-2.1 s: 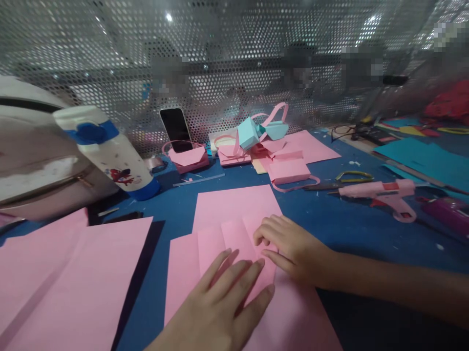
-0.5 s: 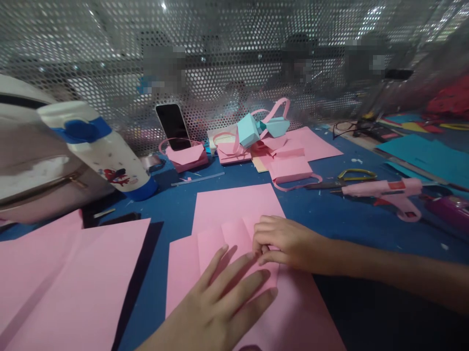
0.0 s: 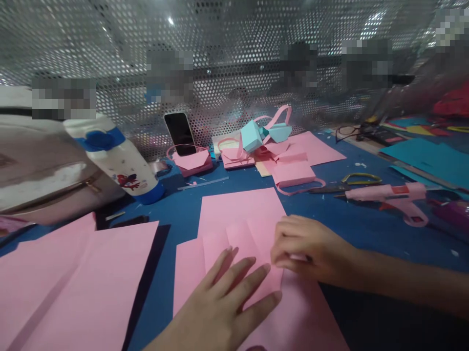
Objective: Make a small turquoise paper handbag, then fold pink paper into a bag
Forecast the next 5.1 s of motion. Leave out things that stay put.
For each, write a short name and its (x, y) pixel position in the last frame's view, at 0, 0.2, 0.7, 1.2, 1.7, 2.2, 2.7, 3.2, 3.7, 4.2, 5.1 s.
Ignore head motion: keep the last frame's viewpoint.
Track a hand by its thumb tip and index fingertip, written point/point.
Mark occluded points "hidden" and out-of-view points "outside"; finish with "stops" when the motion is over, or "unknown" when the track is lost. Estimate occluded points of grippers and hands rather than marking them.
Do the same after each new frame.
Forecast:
left hand: (265, 349)/(281, 294) (264, 338)/(280, 293) (259, 318)/(279, 291) (258, 314)/(279, 292) (256, 313)/(279, 292) (270, 335)/(280, 294) (259, 320)/(276, 298) (255, 314)/(277, 298) (253, 313)/(277, 297) (255, 317)/(278, 298) (264, 341)/(281, 297)
right hand: (275, 266)/(274, 268) (298, 299)/(276, 293) (307, 259)/(287, 258) (279, 250)/(275, 253) (265, 260)/(272, 257) (263, 256)/(272, 257) (268, 276)/(270, 265) (278, 297)/(281, 284) (275, 289)/(279, 285) (276, 285)/(278, 280) (262, 261)/(267, 259)

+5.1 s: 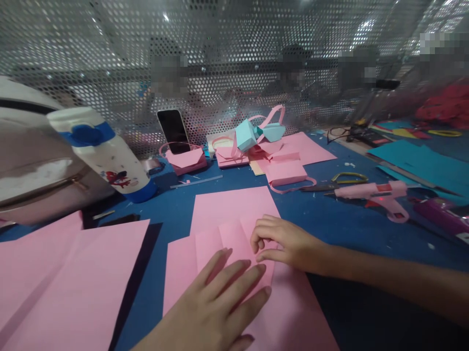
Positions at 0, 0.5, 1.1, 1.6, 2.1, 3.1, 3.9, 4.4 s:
creased pink paper sheet: (220, 268) (220, 266) (222, 269) (234, 257) outside (278, 335) (263, 327) (259, 325)
left hand: (254, 335)/(271, 292) (252, 331)/(269, 288) (261, 327)/(271, 291) (268, 289)/(273, 278) outside outside/(273, 335) outside/(248, 310) outside/(243, 286)
right hand: (254, 258)/(259, 256) (285, 285)/(266, 275) (294, 247)/(283, 253) (288, 228)/(275, 235) (287, 241)/(269, 201) (237, 284)/(234, 273) (235, 279)/(233, 281) (242, 259)/(234, 252)

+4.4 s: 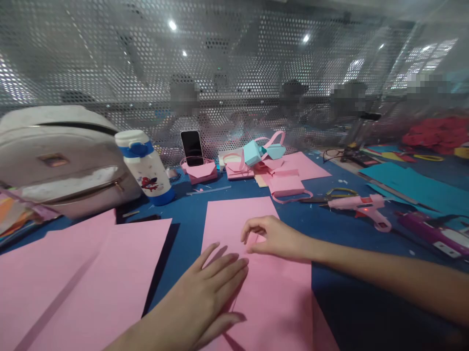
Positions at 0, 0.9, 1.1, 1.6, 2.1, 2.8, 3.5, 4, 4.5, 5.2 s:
creased pink paper sheet: (264, 302) (267, 300) (265, 296) (264, 291) (267, 295) (267, 300) (267, 303) (270, 314) (260, 308) (258, 255)
left hand: (244, 321)/(251, 272) (250, 332)/(254, 279) (245, 326)/(255, 276) (249, 323)/(256, 273) (254, 337)/(270, 280) (262, 329)/(269, 273) (259, 320)/(271, 275) (245, 300)/(256, 272) (223, 305)/(205, 307) (240, 241)/(242, 235)
right hand: (250, 252)/(244, 246) (266, 266)/(258, 266) (267, 269)/(260, 268) (269, 269)/(258, 267) (273, 277)/(259, 272) (262, 270)/(252, 266) (305, 276)/(284, 268) (267, 284)/(268, 257) (267, 251)/(275, 248) (278, 219)/(276, 218)

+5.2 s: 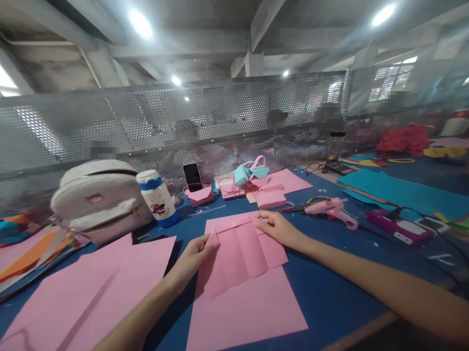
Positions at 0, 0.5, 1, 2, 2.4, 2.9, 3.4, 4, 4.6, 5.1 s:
creased pink paper sheet: (240, 253) (241, 262) (240, 263) (240, 263) (241, 262) (241, 259) (255, 283) (250, 297) (256, 301) (257, 306)
left hand: (223, 241)/(229, 240) (226, 254)/(225, 254) (227, 262)/(227, 256) (221, 253)/(226, 253) (223, 257)/(227, 258) (223, 257)/(218, 228) (223, 255)/(228, 246) (219, 260)/(230, 255) (225, 266)/(236, 262) (236, 265)/(228, 267)
right hand: (253, 224)/(255, 225) (253, 237)/(254, 234) (250, 238)/(260, 239) (253, 239)/(255, 238) (254, 239)/(252, 233) (254, 236)/(255, 233) (242, 247)/(239, 244) (230, 250)/(231, 254) (231, 251)/(234, 255) (233, 254)/(236, 258)

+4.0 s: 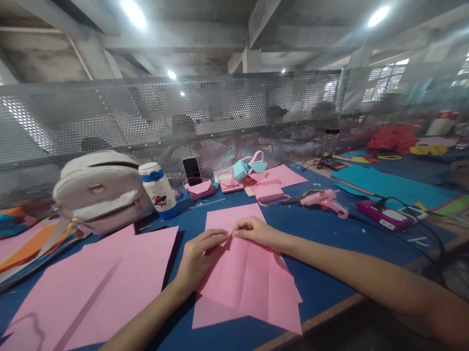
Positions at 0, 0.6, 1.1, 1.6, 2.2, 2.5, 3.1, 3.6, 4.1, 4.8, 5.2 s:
creased pink paper sheet: (251, 275) (256, 278) (257, 282) (257, 284) (254, 284) (255, 280) (260, 279) (230, 239) (234, 243) stops
left hand: (221, 243)/(231, 239) (227, 249)/(238, 245) (237, 248)/(230, 251) (239, 251)/(229, 259) (241, 250)/(218, 260) (235, 241)/(218, 260) (236, 248)/(233, 258) (210, 226)/(202, 237) (217, 229)/(206, 238) (217, 230)/(205, 239) (214, 226)/(204, 236)
right hand: (232, 235)/(232, 239) (232, 236)/(235, 240) (234, 238)/(237, 242) (232, 247)/(236, 248) (233, 245)/(236, 248) (230, 244)/(238, 244) (238, 242)/(242, 241) (242, 213)/(242, 215) (243, 217)/(247, 215) (243, 213)/(252, 217) (243, 211)/(253, 215)

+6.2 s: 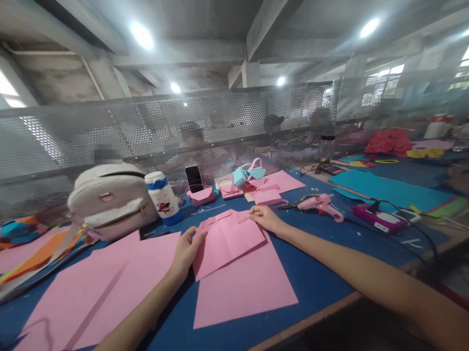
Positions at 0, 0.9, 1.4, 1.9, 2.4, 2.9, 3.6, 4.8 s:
creased pink paper sheet: (228, 242) (231, 254) (234, 262) (229, 256) (229, 255) (229, 253) (231, 245) (236, 252)
left hand: (210, 230)/(202, 239) (218, 234)/(216, 241) (219, 234)/(207, 251) (214, 231)/(206, 248) (216, 232)/(217, 234) (215, 232)/(217, 233) (218, 236)/(216, 235) (223, 243)/(213, 253)
right hand: (244, 217)/(250, 219) (240, 226)/(246, 228) (240, 228)/(253, 232) (239, 227)/(243, 229) (239, 227)/(244, 228) (239, 231)/(253, 229) (240, 227)/(245, 226) (245, 220)/(251, 224)

